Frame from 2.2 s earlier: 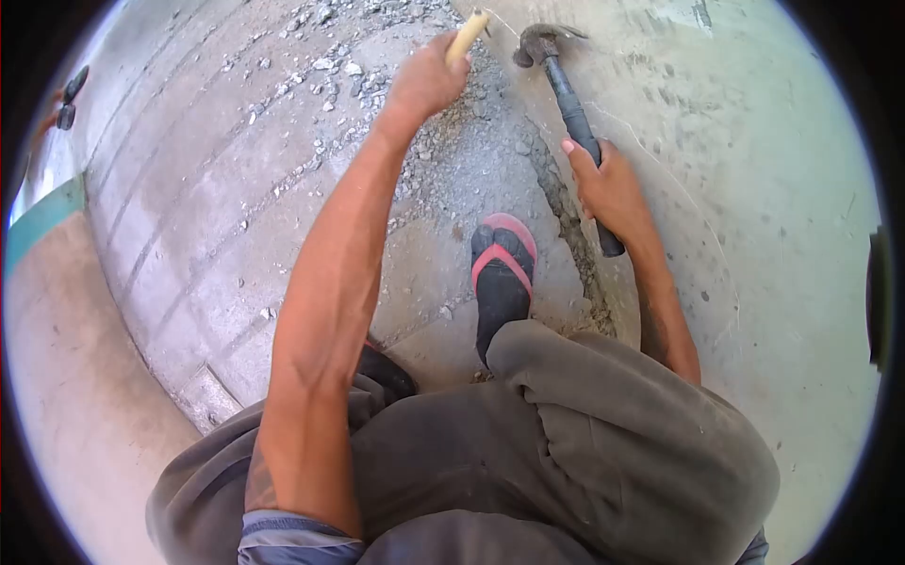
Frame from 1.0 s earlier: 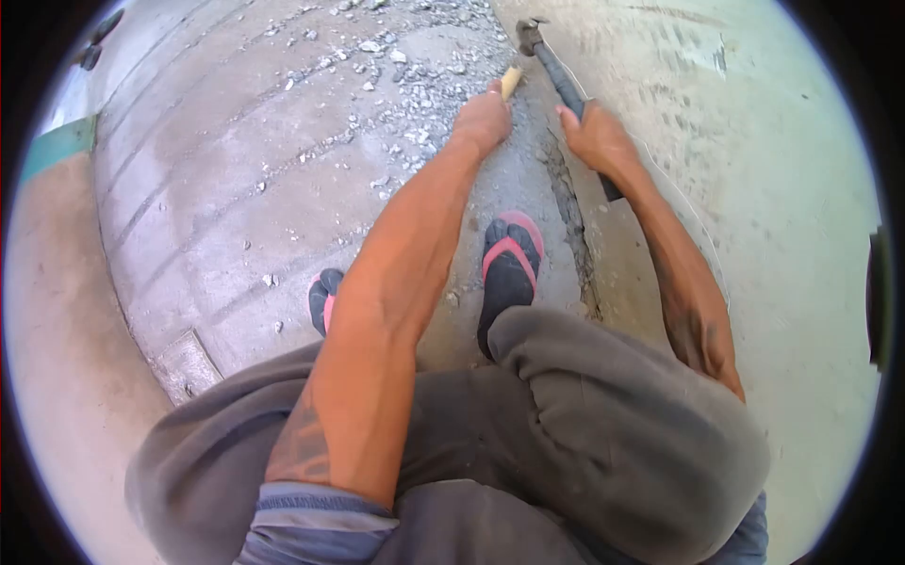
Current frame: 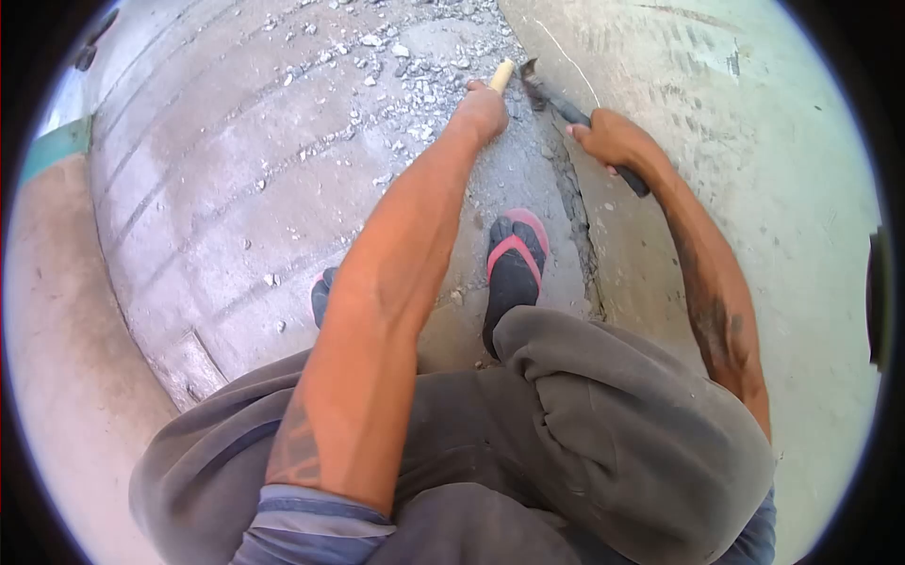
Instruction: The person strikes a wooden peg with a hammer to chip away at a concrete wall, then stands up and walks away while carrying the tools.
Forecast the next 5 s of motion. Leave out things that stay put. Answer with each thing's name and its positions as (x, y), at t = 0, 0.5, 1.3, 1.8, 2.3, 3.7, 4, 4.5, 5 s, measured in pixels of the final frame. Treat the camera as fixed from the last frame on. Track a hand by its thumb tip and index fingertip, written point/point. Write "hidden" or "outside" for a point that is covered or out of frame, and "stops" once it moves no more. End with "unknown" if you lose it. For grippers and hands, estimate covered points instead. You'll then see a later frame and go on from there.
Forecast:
claw hammer with dark grip: (571, 113) (650, 115) (621, 129) (578, 126) (585, 123) (541, 242) (522, 255) (526, 243) (528, 239)
pale wooden peg: (501, 76) (510, 87) (526, 101) (532, 110) (540, 105) (576, 162) (522, 24) (508, 24) (511, 26)
left hand: (492, 107)/(470, 78) (503, 112)/(483, 101) (529, 121)/(510, 116) (534, 134)/(515, 127) (536, 127)/(516, 121) (571, 159)/(553, 141) (519, 31)/(497, 14) (497, 35)/(493, 16) (512, 37)/(497, 16)
right hand: (567, 119)/(596, 140) (623, 138)/(623, 147) (612, 146)/(613, 158) (576, 146)/(598, 156) (579, 134)/(604, 145) (546, 271)/(556, 259) (528, 277)/(536, 265) (531, 262)/(539, 260) (533, 260)/(539, 256)

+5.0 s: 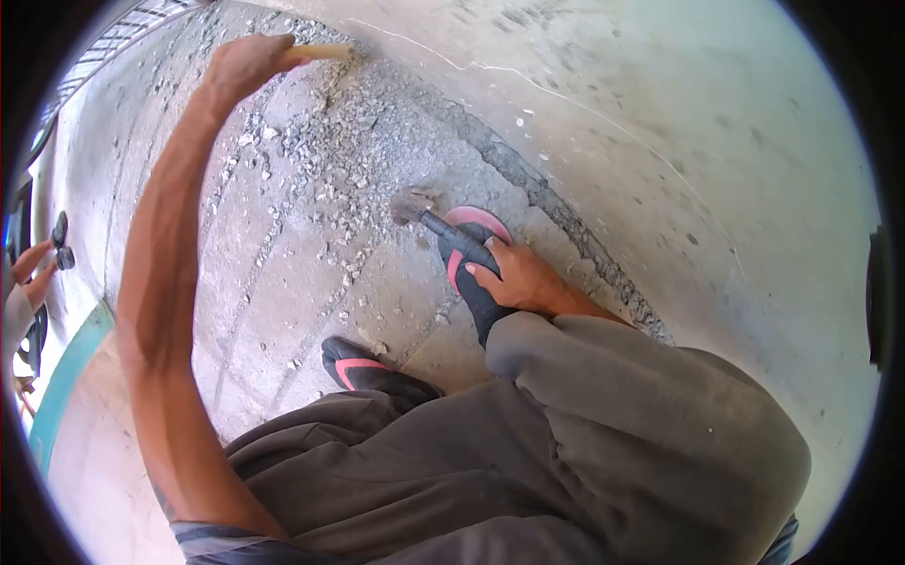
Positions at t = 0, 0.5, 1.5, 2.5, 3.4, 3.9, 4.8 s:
claw hammer with dark grip: (465, 244) (467, 244) (464, 240) (462, 241) (466, 241) (468, 243) (467, 118)
pale wooden peg: (317, 54) (283, 63) (304, 64) (350, 73) (343, 55) (314, 52) (423, 136)
left hand: (320, 65)/(301, 54) (260, 76)/(254, 62) (298, 66)/(266, 69) (334, 78)/(295, 82) (337, 63)/(299, 67) (306, 60)/(280, 65) (432, 150)/(430, 179)
right hand: (475, 268)/(491, 252) (475, 267)/(492, 253) (472, 265)/(492, 249) (470, 264)/(489, 244) (470, 264)/(490, 242) (472, 264)/(492, 250) (469, 148)/(511, 151)

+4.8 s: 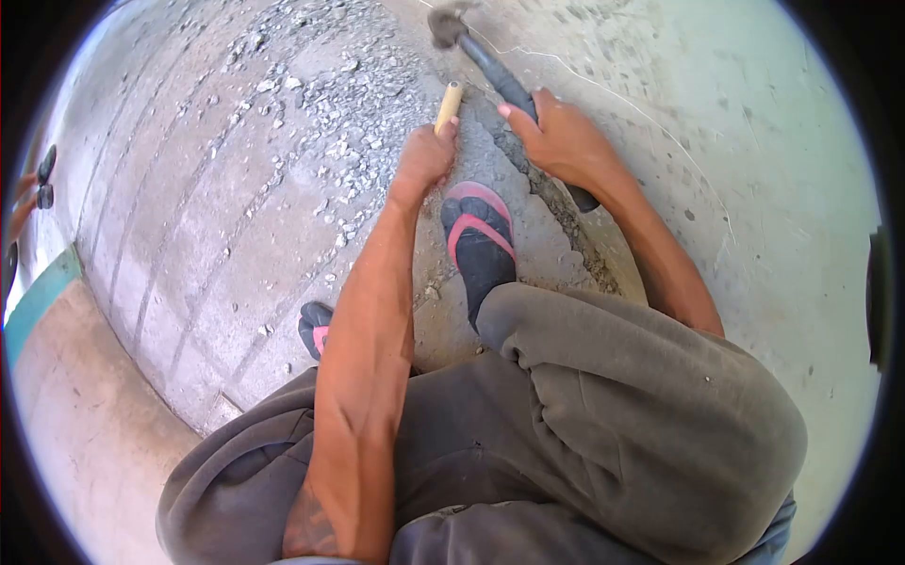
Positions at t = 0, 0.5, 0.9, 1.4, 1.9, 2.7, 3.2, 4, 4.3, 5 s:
claw hammer with dark grip: (508, 88) (497, 101) (495, 69) (526, 76) (539, 68) (545, 92) (531, 128) (571, 138) (558, 154) (548, 175)
pale wooden peg: (448, 107) (444, 112) (455, 114) (458, 103) (462, 109) (472, 107) (465, 119) (477, 114) (476, 117) (481, 120)
left hand: (456, 121)/(445, 151) (453, 126)/(450, 158) (458, 128)/(453, 155) (461, 115)/(441, 146) (465, 120)/(445, 147) (468, 116)/(468, 149) (465, 131)/(448, 161) (471, 117)/(435, 143) (466, 119)/(430, 142) (470, 124)/(436, 135)
right hand: (508, 111)/(538, 126) (497, 102)/(530, 99) (493, 95)/(531, 100) (520, 98)/(554, 108) (525, 84)/(556, 96) (537, 116)/(564, 133) (527, 144)/(556, 153) (561, 169)/(574, 174) (551, 181)/(563, 188) (541, 196)/(558, 197)

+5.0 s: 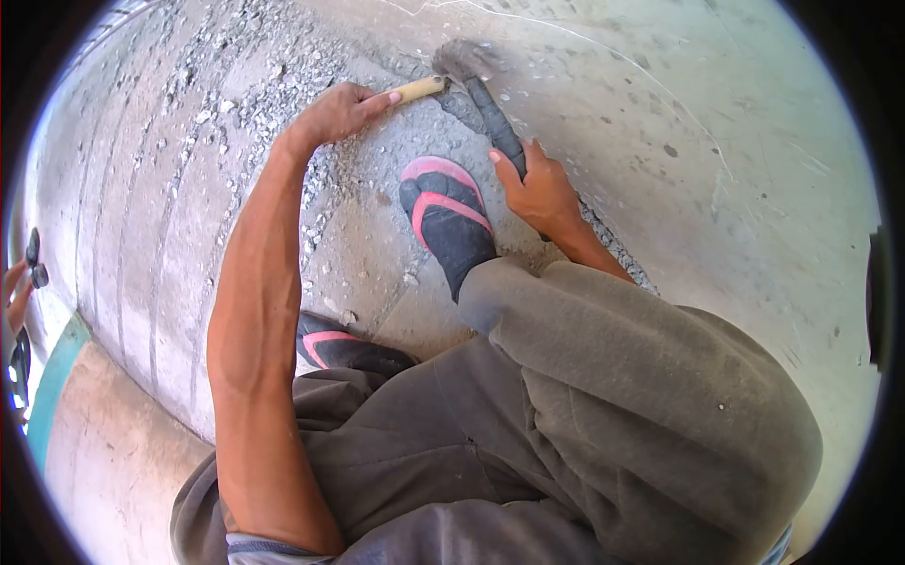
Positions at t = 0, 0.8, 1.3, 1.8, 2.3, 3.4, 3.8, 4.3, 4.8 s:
claw hammer with dark grip: (501, 133) (497, 131) (497, 134) (499, 118) (487, 118) (499, 149) (421, 228) (429, 214) (432, 211)
pale wooden peg: (416, 90) (419, 88) (419, 91) (408, 90) (399, 96) (346, 58) (385, 72) (374, 57) (327, 26)
left hand: (401, 99)/(374, 118) (404, 96)/(375, 120) (407, 98)/(377, 114) (392, 100)/(366, 114) (388, 103)/(369, 106) (337, 81)/(348, 112) (374, 76)/(349, 80) (356, 61)/(333, 60) (308, 36)/(283, 36)
right hand: (496, 157)/(519, 154) (496, 161)/(522, 154) (493, 156)/(518, 152) (489, 148)/(515, 149) (489, 145)/(518, 141) (497, 188)/(517, 180) (450, 246)/(459, 218) (445, 234)/(459, 209) (444, 229)/(459, 206)

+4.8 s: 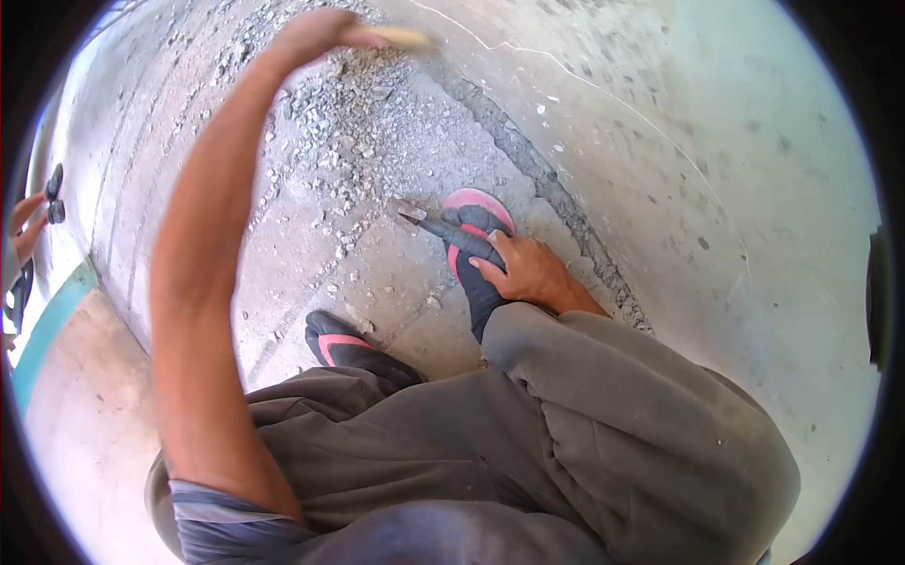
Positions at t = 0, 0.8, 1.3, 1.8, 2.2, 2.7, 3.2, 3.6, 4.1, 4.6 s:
claw hammer with dark grip: (470, 244) (466, 231) (525, 107) (469, 82) (451, 74) (492, 81) (437, 55) (424, 40) (458, 71) (432, 69)
pale wooden peg: (397, 37) (379, 33) (435, 102) (436, 97) (440, 97) (425, 76) (422, 92) (421, 89) (431, 94) (423, 89)
left hand: (377, 44)/(351, 36) (373, 47)/(351, 71) (435, 117)/(428, 134) (442, 111)/(433, 126) (440, 107)/(430, 118) (423, 95)/(405, 104) (431, 110)/(420, 125) stops
right hand: (478, 265)/(495, 244) (476, 258)/(496, 239) (518, 156)/(548, 165) (462, 107)/(513, 102) (444, 88)/(502, 92) (488, 108)/(532, 123) (422, 93)/(482, 78) (413, 64)/(459, 35) (457, 91)/(509, 111) (431, 109)/(482, 90)

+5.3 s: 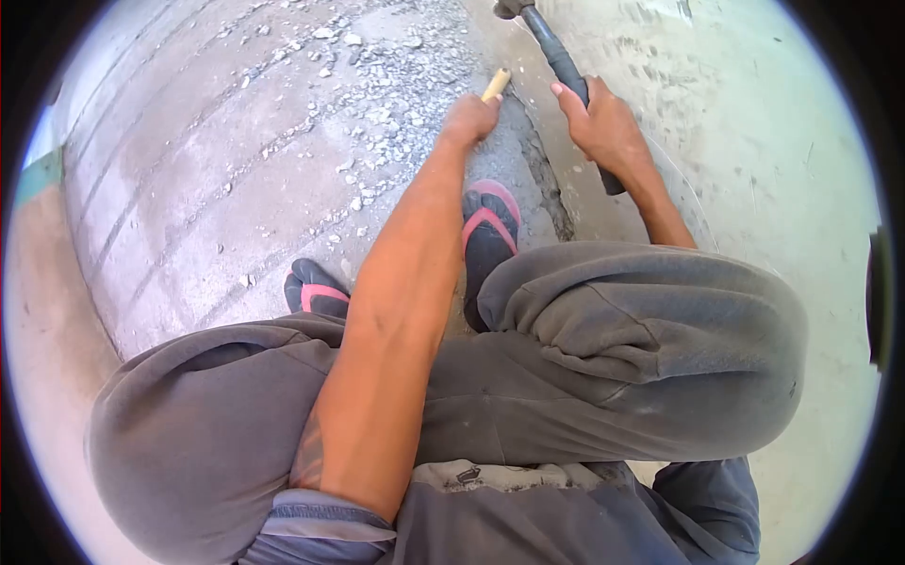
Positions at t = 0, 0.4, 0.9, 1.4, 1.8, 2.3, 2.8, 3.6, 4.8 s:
claw hammer with dark grip: (564, 68) (571, 98) (555, 72) (547, 94) (545, 97) (576, 40) (588, 86) (546, 102) (482, 221)
pale wooden peg: (495, 86) (518, 96) (492, 93) (494, 93) (496, 92) (497, 91) (483, 85) (494, 90) (485, 32)
left hand: (498, 101)/(480, 117) (526, 119)/(505, 137) (495, 107)/(490, 125) (498, 106)/(483, 122) (503, 107)/(484, 122) (502, 108)/(480, 122) (489, 101)/(472, 115) (499, 104)/(479, 121) (479, 27)/(440, 10)
right hand: (559, 89)/(583, 101) (567, 114)/(588, 129) (551, 88)/(577, 100) (541, 112)/(571, 118) (544, 113)/(571, 117) (546, 44)/(581, 48) (575, 103)/(594, 119) (542, 111)/(569, 117) (498, 244)/(506, 229)

